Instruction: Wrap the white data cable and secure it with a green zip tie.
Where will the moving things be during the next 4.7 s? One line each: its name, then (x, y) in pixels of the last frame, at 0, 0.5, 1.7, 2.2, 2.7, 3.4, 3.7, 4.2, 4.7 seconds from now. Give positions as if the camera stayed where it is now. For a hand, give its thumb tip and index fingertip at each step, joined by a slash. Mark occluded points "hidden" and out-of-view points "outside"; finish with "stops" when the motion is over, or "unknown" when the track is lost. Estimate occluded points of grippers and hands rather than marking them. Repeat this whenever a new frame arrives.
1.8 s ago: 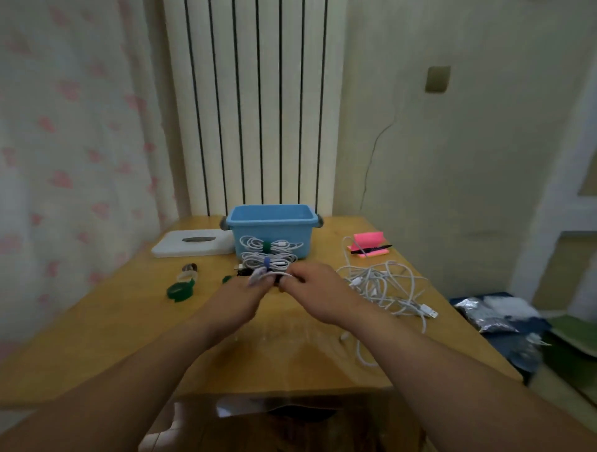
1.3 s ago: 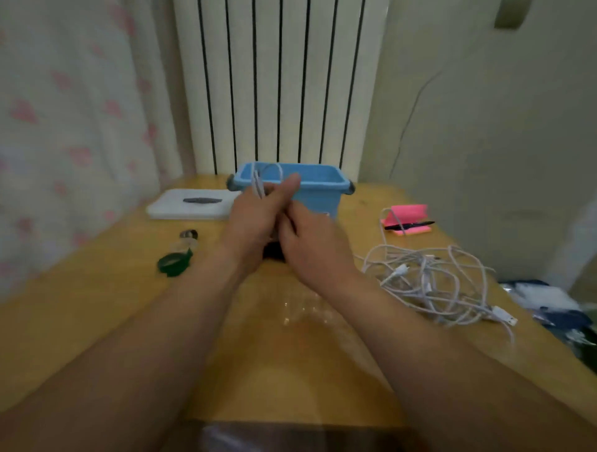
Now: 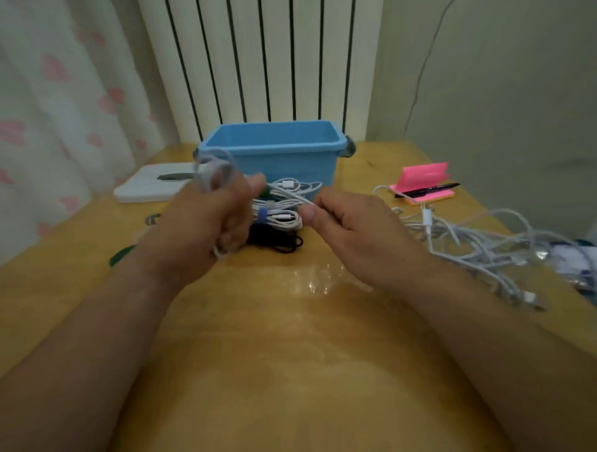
white data cable: (216, 182) (263, 188) (294, 220) (246, 206) (273, 194) (234, 174) (303, 210) (316, 221) (149, 129)
tangle of white cables: (480, 250) (444, 229) (436, 257) (436, 245) (421, 219) (395, 248) (395, 265) (431, 233) (435, 232)
left hand: (263, 183)/(236, 206) (302, 187)/(304, 209) (332, 249)/(311, 233) (274, 181)/(266, 203) (284, 182)/(311, 189) (265, 156)/(261, 188) (341, 217)/(326, 223) (354, 226)/(344, 242) (177, 98)/(179, 110)
right hand: (303, 209)/(318, 228) (283, 219)/(283, 233) (341, 175)/(353, 181) (334, 184)/(334, 198) (287, 214)/(289, 215) (349, 174)/(346, 173) (327, 194)/(315, 181) (341, 215)/(332, 176) (345, 206)/(379, 221)

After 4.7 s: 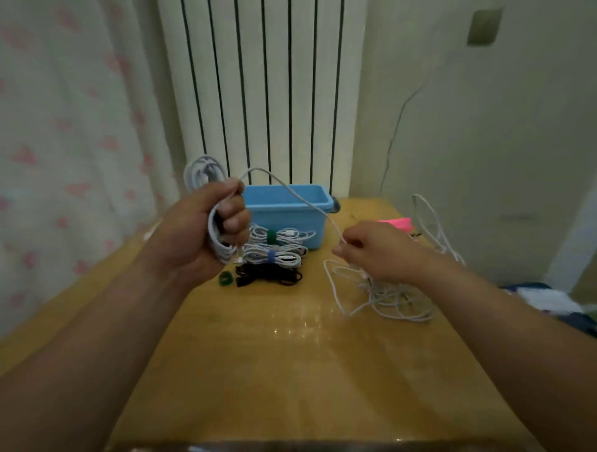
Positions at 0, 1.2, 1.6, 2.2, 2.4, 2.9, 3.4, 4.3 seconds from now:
white data cable: (213, 200) (275, 231) (243, 221) (260, 233) (284, 258) (297, 247) (285, 238) (100, 220)
left hand: (237, 186)/(239, 193) (296, 219)/(304, 223) (257, 210)/(257, 208) (274, 229)/(274, 239) (304, 259)/(305, 269) (316, 259)/(297, 243) (291, 255)/(295, 256) (106, 199)/(119, 214)
right hand: (333, 249)/(357, 259) (281, 239)/(273, 242) (280, 258)/(267, 257) (279, 240)/(280, 244) (277, 238)/(275, 232) (295, 234)/(289, 222) (283, 217)/(266, 202) (176, 289)/(164, 279)

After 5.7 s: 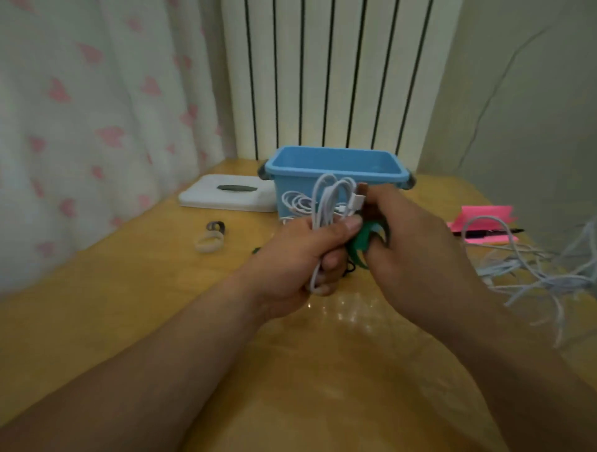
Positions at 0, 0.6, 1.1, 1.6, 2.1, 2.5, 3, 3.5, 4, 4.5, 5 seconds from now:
white data cable: (328, 212) (289, 190) (289, 203) (341, 213) (340, 214) (332, 208) (338, 217) (348, 212) (360, 219) (361, 225) (343, 213)
green cable tie strap: (366, 238) (328, 237) (356, 214) (319, 230) (361, 230) (326, 215) (324, 225) (331, 218) (342, 222) (345, 230) (336, 218)
left hand: (355, 223)/(350, 241) (317, 189)/(329, 204) (309, 195)/(321, 206) (340, 252)/(349, 259) (327, 203)/(350, 217) (310, 195)/(330, 222) (320, 197)/(345, 176) (327, 197)/(334, 217) (352, 244)/(346, 224) (353, 255)/(345, 235) (335, 225)/(331, 226)
right hand: (369, 233)/(350, 201) (347, 249)/(340, 205) (358, 216)/(351, 230) (326, 235)/(333, 254) (342, 218)/(337, 233) (339, 219)/(340, 231) (330, 223)/(323, 229) (339, 225)/(332, 225) (349, 223)/(349, 234) (347, 230)/(350, 241) (349, 222)/(345, 240)

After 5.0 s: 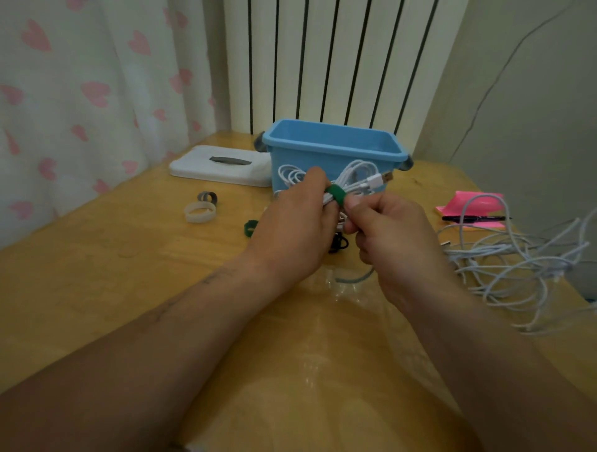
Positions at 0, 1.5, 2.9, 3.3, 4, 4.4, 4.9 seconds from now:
white data cable: (345, 188) (378, 185) (388, 168) hidden (272, 261) (299, 243) (353, 287)
green cable tie strap: (337, 194) (350, 187) (354, 183) (359, 178) (285, 257) (308, 245) hidden
left hand: (335, 201)/(331, 201) (353, 204)/(341, 209) (336, 186)/(337, 204) (348, 170)/(358, 206) (231, 127)/(244, 138) (262, 140)/(267, 157) (337, 203)/(333, 225)
right hand: (350, 198)/(345, 216) (360, 186)/(356, 208) (361, 195)/(346, 201) (366, 175)/(358, 196) (276, 268)/(283, 247) (308, 241)/(313, 230) (326, 246)/(321, 231)

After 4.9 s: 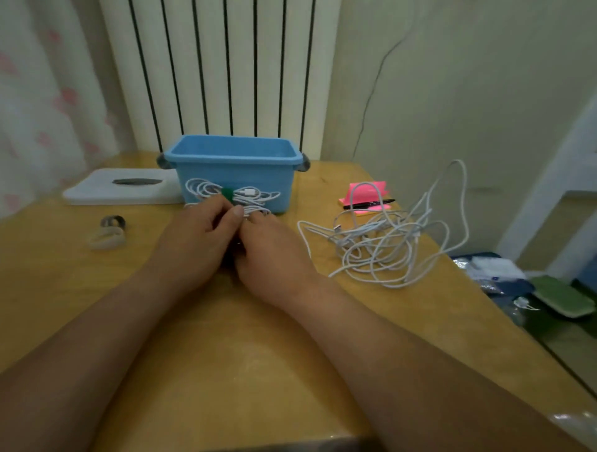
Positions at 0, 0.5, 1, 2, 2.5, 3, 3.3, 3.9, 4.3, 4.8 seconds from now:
white data cable: (203, 251) (229, 266) stops
white data cable: hidden (361, 201) (381, 134) (351, 222) (351, 214) (238, 102) (161, 32) (323, 134) (263, 135) (217, 132)
tangle of white cables: (382, 242) (382, 242) (372, 250) (421, 312) (415, 302) (415, 302) (362, 253) (343, 269) stops
left hand: (241, 206)/(242, 226) (272, 221)/(272, 231) (267, 224)/(260, 241) (352, 184)/(367, 207) (300, 197)/(299, 219) (254, 121)/(274, 122) (182, 67)/(211, 80) (322, 106)/(298, 150) (250, 56)/(278, 102) (211, 128)/(217, 141)
right hand: (241, 246)/(235, 234) (381, 178)/(361, 178) (394, 88)/(392, 105) (349, 221)/(343, 228) (423, 217)/(428, 232) (318, 232)/(348, 173) (373, 267)/(362, 247) (324, 149)/(318, 147) (273, 146)/(249, 159) (300, 201)/(310, 210)

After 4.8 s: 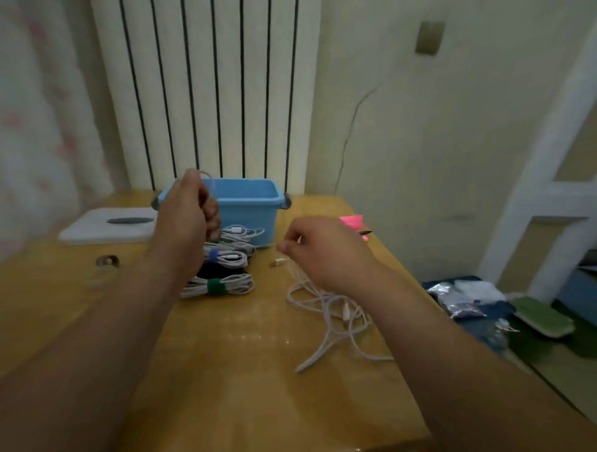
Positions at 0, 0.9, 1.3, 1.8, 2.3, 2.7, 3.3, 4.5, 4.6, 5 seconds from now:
white data cable: (207, 186) (220, 219) (253, 242) (220, 224) (178, 214) (192, 217) (277, 252) (182, 224) (195, 222) (253, 242)
left hand: (202, 183)/(207, 193) (235, 209)/(238, 225) (273, 244)/(259, 263) (228, 212)/(225, 221) (179, 188)/(192, 202) (197, 196)/(219, 212) (291, 257)/(292, 280) (190, 202)/(187, 212) (206, 208)/(203, 218) (281, 254)/(269, 248)
right hand: (278, 241)/(288, 248) (268, 230)/(272, 238) (266, 221)/(269, 227) (254, 229)/(259, 239) (288, 235)/(291, 238) (305, 221)/(307, 223) (278, 239)/(278, 238) (304, 230)/(302, 239) (302, 226)/(300, 235) (286, 218)/(281, 228)

